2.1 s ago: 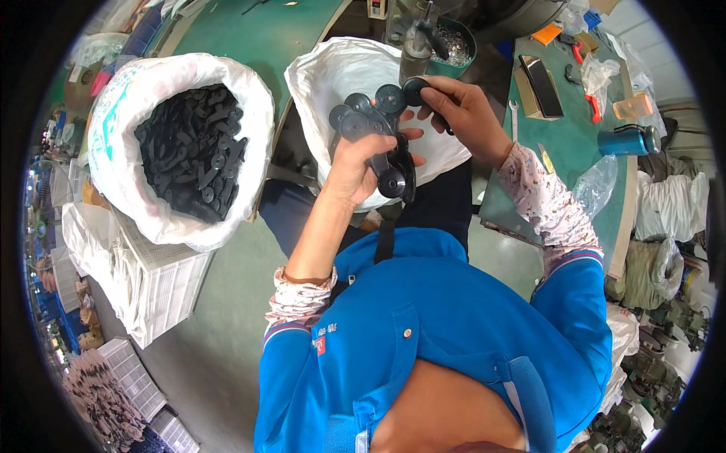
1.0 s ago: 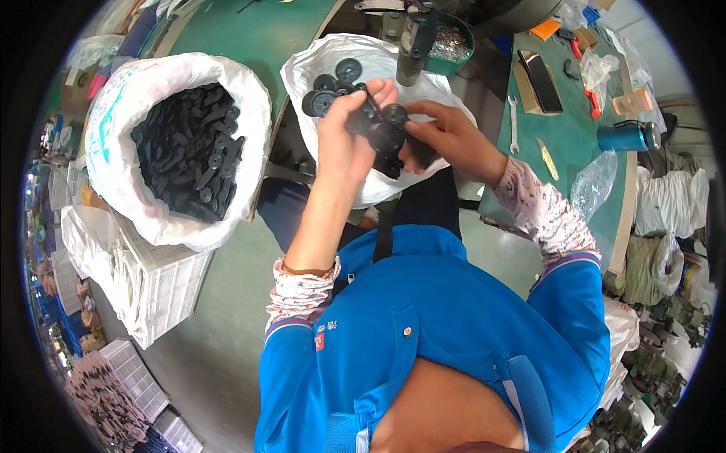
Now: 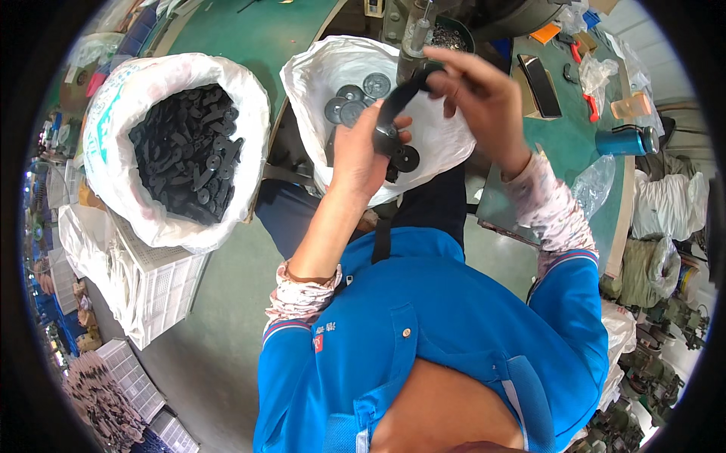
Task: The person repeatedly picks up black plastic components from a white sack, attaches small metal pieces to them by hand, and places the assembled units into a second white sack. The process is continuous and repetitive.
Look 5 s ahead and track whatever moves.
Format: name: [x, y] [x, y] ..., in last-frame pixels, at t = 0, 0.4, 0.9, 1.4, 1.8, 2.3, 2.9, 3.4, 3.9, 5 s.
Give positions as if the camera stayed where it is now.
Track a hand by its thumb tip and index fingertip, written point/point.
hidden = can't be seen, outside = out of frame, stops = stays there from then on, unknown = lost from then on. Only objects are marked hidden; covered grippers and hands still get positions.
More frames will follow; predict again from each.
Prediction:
bunch of black plastic arms: [369, 117] [355, 104] [354, 104] [376, 116] [379, 112] [396, 126] [378, 112] hidden hidden hidden
black plastic arm with round end: [425, 77] [419, 16] [416, 36] hidden hidden hidden hidden hidden hidden hidden
black plastic arm with round end: hidden hidden [402, 105] [427, 100] [436, 20] [395, 24] hidden hidden hidden hidden
black plastic arm with round end: hidden hidden hidden hidden hidden [420, 84] [445, 46] [432, 28] [418, 7] hidden
black plastic arm with round end: hidden hidden hidden hidden hidden hidden hidden [408, 106] [451, 119] [412, 157]
left hand: [377, 102]/[388, 100] [356, 91]/[358, 75] [354, 92]/[357, 81] [393, 106]/[395, 89] [393, 117]/[397, 99] [418, 139]/[429, 115] [408, 123]/[406, 96] [418, 136]/[431, 118] [291, 149]/[284, 126] [192, 133]/[176, 126]
right hand: [439, 80]/[429, 51] outside [429, 114]/[429, 105] [424, 92]/[416, 64] outside [427, 87]/[420, 87] [453, 54]/[439, 28] [442, 54]/[424, 61] [449, 115]/[435, 113] [408, 157]/[397, 156]

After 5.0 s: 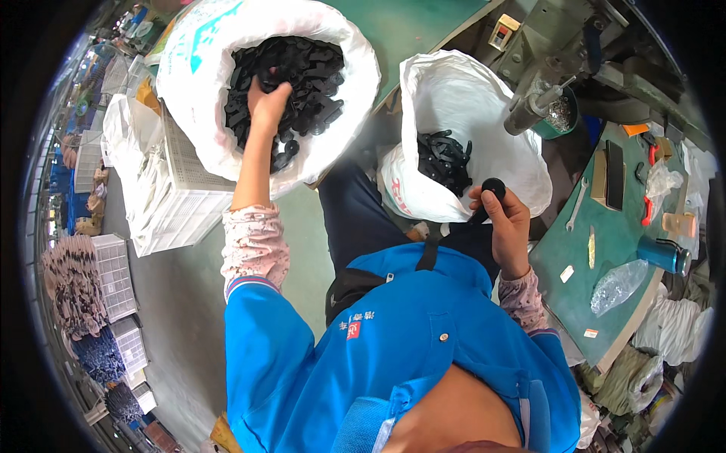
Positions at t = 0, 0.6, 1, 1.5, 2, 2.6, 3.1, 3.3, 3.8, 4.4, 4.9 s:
bunch of black plastic arms: [272, 77] [327, 102] [445, 127] [463, 128] [467, 134] [482, 169] [489, 175] [479, 167] [486, 174] [494, 186] [490, 149]
black plastic arm with round end: [490, 195] [469, 150] [516, 132] [562, 76] [541, 88] hidden hidden hidden hidden hidden hidden
black plastic arm with round end: hidden hidden hidden hidden [502, 156] [524, 146] [543, 128] [566, 84] [538, 95] hidden hidden
left hand: [287, 79]/[273, 66] [348, 109]/[334, 87] [467, 153]/[460, 115] [482, 148]/[474, 110] [489, 163]/[480, 119] [495, 203]/[505, 163] [504, 206]/[514, 167] [499, 188]/[503, 160] [505, 198]/[513, 173] [499, 215]/[509, 201] [473, 129]/[492, 134]
right hand: [488, 194]/[478, 188] [471, 149]/[461, 128] [521, 132]/[517, 111] [574, 65]/[560, 59] [516, 151]/[499, 148] [534, 151]/[528, 127] [550, 133]/[542, 108] [582, 65]/[569, 59] [500, 165]/[504, 139] [508, 177]/[499, 156] [528, 171]/[524, 158]

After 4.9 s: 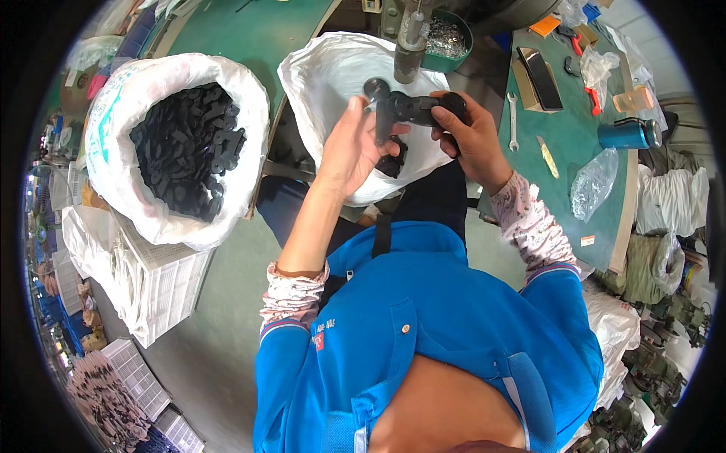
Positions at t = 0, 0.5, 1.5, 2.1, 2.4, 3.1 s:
bunch of black plastic arms: [388, 108] [348, 117] [382, 132] [376, 118] [382, 119] [375, 115]
black plastic arm with round end: [450, 109] [434, 131] [426, 5] hidden hidden hidden
black plastic arm with round end: hidden hidden [397, 127] [404, 102] [412, 106] [426, 27]
left hand: [360, 98]/[386, 93] [341, 103]/[356, 92] [380, 114]/[387, 108] [390, 109]/[390, 96] [392, 112]/[394, 95] [372, 111]/[381, 104]
right hand: [438, 111]/[431, 101] [437, 129]/[425, 120] outside [420, 119]/[414, 99] [424, 112]/[412, 93] [438, 57]/[429, 44]

